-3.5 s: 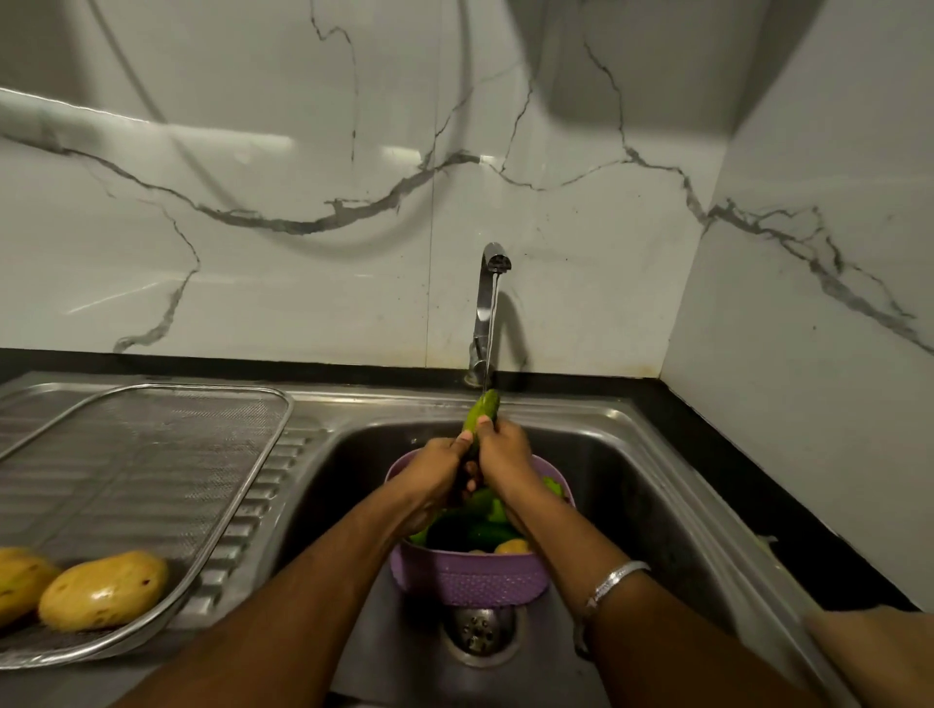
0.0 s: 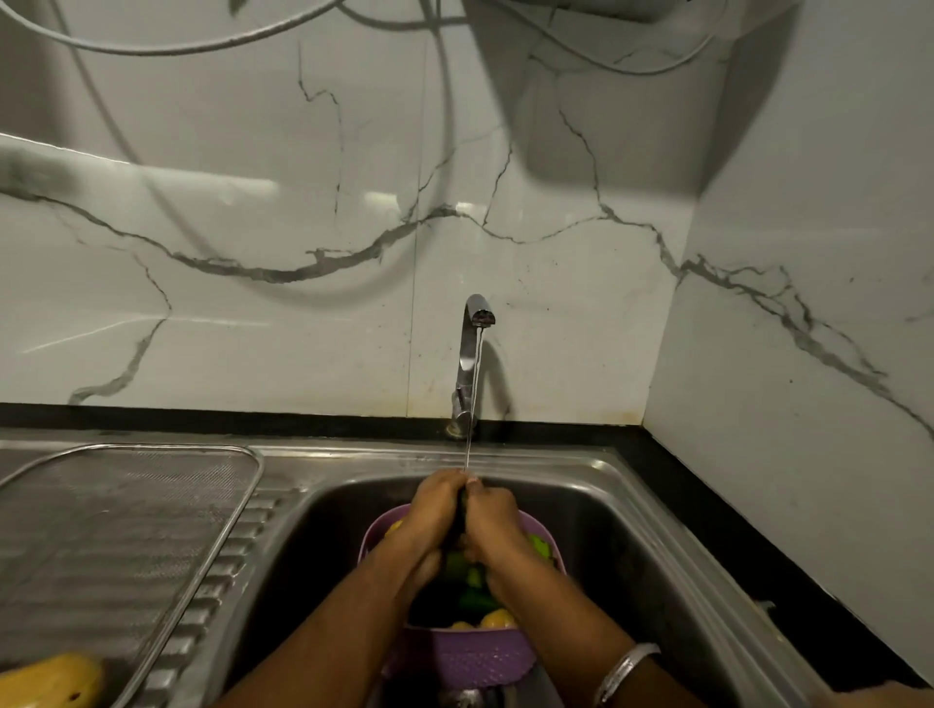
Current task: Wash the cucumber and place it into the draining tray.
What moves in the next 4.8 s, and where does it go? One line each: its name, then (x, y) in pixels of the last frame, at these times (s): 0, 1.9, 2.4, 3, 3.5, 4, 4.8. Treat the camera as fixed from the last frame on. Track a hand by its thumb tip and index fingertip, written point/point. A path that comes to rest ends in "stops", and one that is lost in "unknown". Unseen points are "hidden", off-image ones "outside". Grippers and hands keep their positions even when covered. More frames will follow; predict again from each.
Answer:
small green cucumber: (463, 504) (452, 475) (462, 491) (468, 466) (461, 531) (467, 520) (250, 449)
left hand: (468, 473)/(480, 475) (460, 479)/(468, 481) (471, 469)/(474, 479) (435, 438)/(441, 483) (438, 491)/(431, 536) (442, 491)/(434, 535) (258, 464)/(239, 458)
right hand: (475, 483)/(458, 508) (461, 477)/(462, 469) (491, 457)/(484, 492) (510, 423)/(497, 470) (486, 488)/(493, 526) (503, 481)/(511, 505) (481, 462)/(473, 533)

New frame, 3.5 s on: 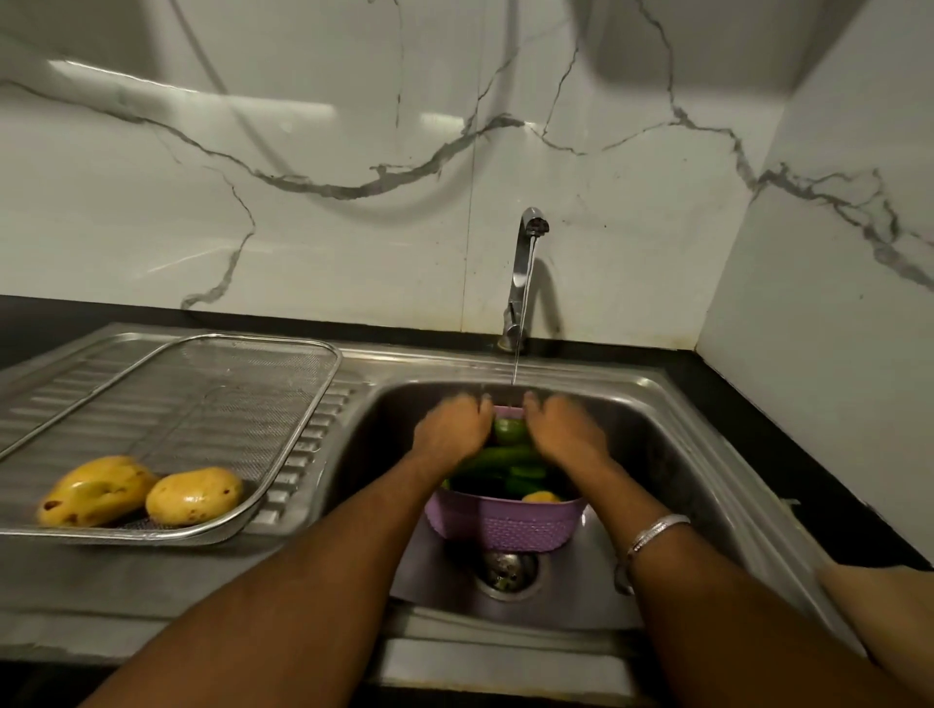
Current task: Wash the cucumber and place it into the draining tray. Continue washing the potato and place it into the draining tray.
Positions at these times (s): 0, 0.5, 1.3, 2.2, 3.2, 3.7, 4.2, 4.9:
small green cucumber: (508, 428) (514, 419) (335, 335) (98, 457) stops
small yellow potato: (455, 427) (455, 427) (455, 427) (455, 427) (466, 426) (501, 396) (514, 395) (517, 393)
left hand: (489, 388)/(482, 426) (492, 389)/(484, 426) (342, 340)/(326, 338) (160, 355)/(125, 356) (469, 426)/(467, 413) (508, 420)/(495, 379) (524, 409)/(522, 382) (529, 406)/(517, 378)
right hand: (532, 389)/(537, 424) (548, 384)/(554, 408) (528, 362)/(519, 427) (511, 388)/(511, 442) (518, 422)/(525, 435) (502, 391)/(506, 376) (508, 377)/(510, 376) (509, 365)/(512, 387)

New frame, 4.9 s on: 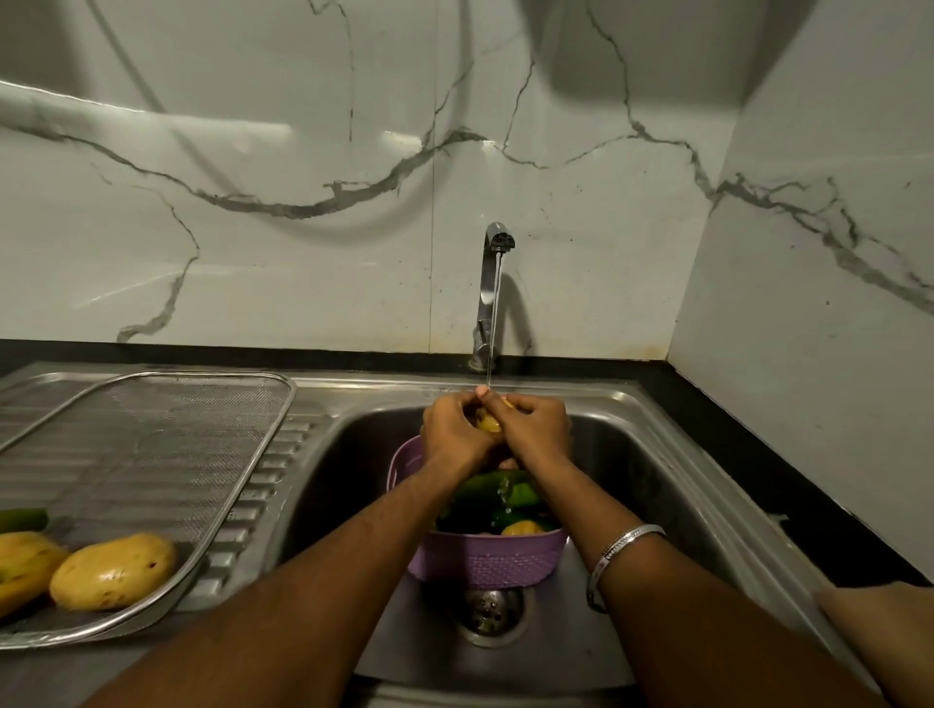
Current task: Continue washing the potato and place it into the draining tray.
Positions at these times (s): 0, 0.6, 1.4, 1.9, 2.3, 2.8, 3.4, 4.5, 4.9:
left hand: (504, 429)/(490, 401) (500, 435)/(492, 414) (505, 441)/(490, 414) (501, 437)/(480, 407) (492, 409)/(501, 399) (487, 400)/(498, 404) (495, 399)/(493, 412) (489, 397)/(492, 402) (501, 416)/(501, 402)
right hand: (480, 388)/(486, 411) (478, 406)/(488, 405) (492, 410)/(494, 400) (486, 415)/(489, 399) (501, 421)/(495, 407) (498, 426)/(493, 406) (491, 428)/(485, 407) (499, 417)/(490, 418) (505, 419)/(496, 421)

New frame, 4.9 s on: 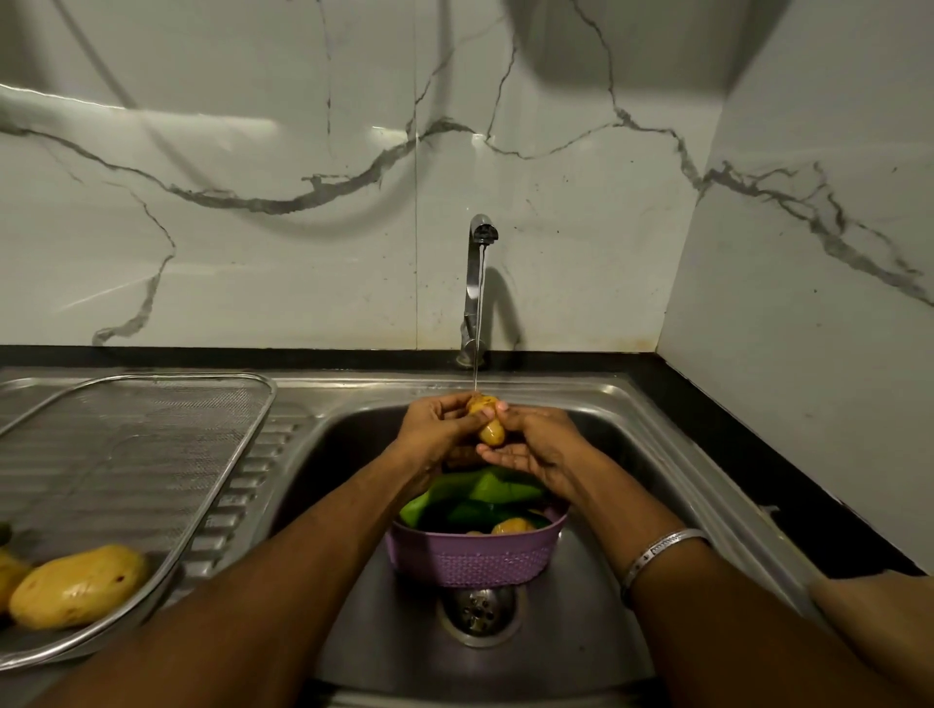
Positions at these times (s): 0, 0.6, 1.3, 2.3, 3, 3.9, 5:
left hand: (489, 413)/(489, 399) (472, 394)/(480, 399) (486, 424)/(490, 401) (495, 465)/(493, 415) (488, 454)/(481, 412) (481, 460)/(479, 393) (478, 419)/(475, 397)
right hand: (493, 416)/(484, 418) (486, 414)/(480, 417) (492, 415)/(485, 418) (474, 411)/(481, 415) (474, 419)/(474, 409) (477, 399)/(478, 402) (478, 403)/(473, 394)

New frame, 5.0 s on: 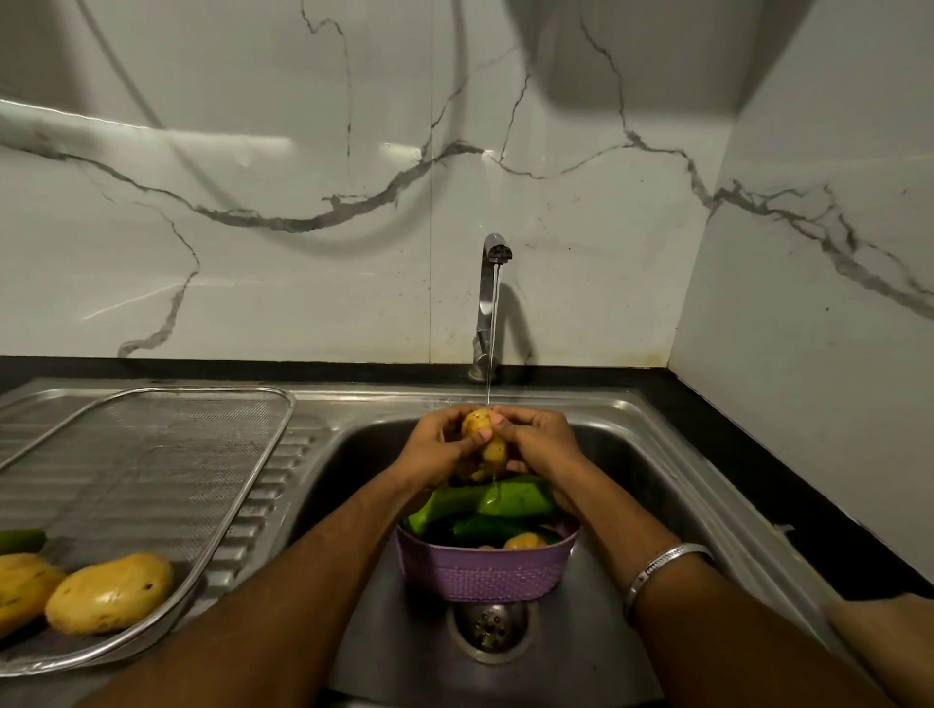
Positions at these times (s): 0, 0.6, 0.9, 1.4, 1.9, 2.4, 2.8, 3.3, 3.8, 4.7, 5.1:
left hand: (491, 434)/(488, 412) (480, 420)/(487, 410) (474, 416)/(482, 410) (472, 417)/(476, 408) (491, 401)/(499, 405) (487, 441)/(494, 413) (493, 438)/(488, 403) (492, 448)/(498, 412) (487, 450)/(493, 410) stops
right hand: (490, 417)/(486, 409) (488, 413)/(490, 405) (489, 424)/(487, 406) (479, 422)/(483, 404) (490, 442)/(495, 412) (489, 460)/(490, 412) (479, 409)/(490, 410) stops

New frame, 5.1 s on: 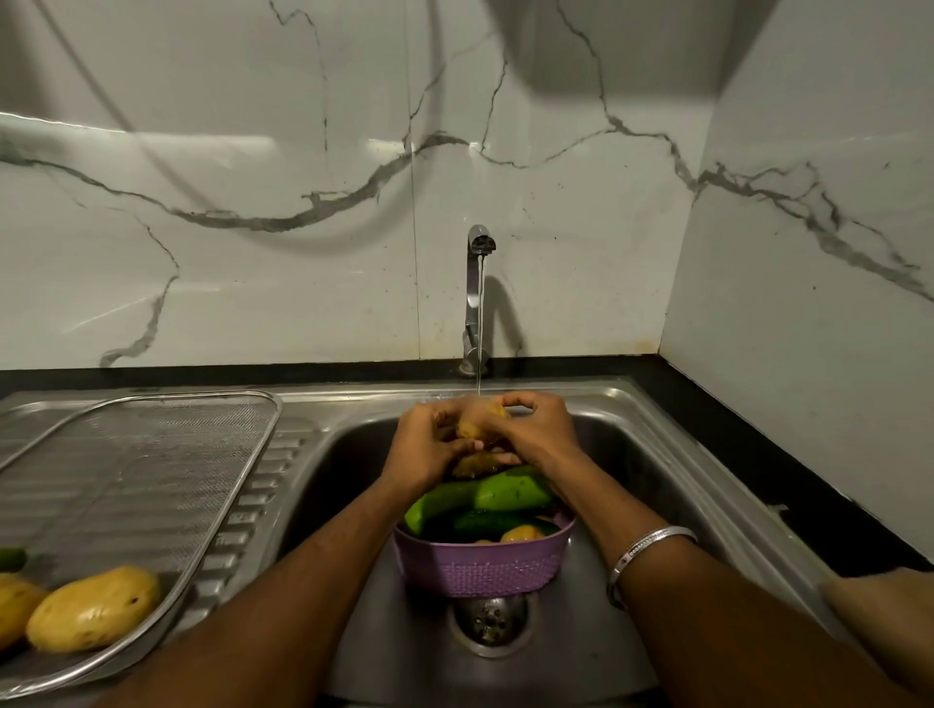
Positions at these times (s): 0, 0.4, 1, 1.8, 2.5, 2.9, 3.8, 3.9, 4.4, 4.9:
small yellow potato: (480, 422) (483, 424) (483, 432) (484, 415) (492, 407) (497, 406) (488, 422) (487, 425) (474, 420) (473, 420)
left hand: (477, 449)/(479, 402) (477, 451)/(479, 403) (481, 463)/(478, 410) (477, 421)/(478, 393) (471, 398)/(482, 393) (480, 401)/(494, 392) (483, 403)/(475, 410) (485, 415)/(484, 408) (498, 410)/(477, 402) (495, 411)/(479, 400)
right hand: (472, 410)/(487, 404) (469, 416)/(490, 410) (487, 409)/(495, 417) (488, 421)/(492, 400) (491, 409)/(491, 388) (498, 409)/(500, 387) (474, 436)/(478, 396) (477, 437)/(483, 401) (482, 450)/(497, 373) (483, 452)/(489, 372)

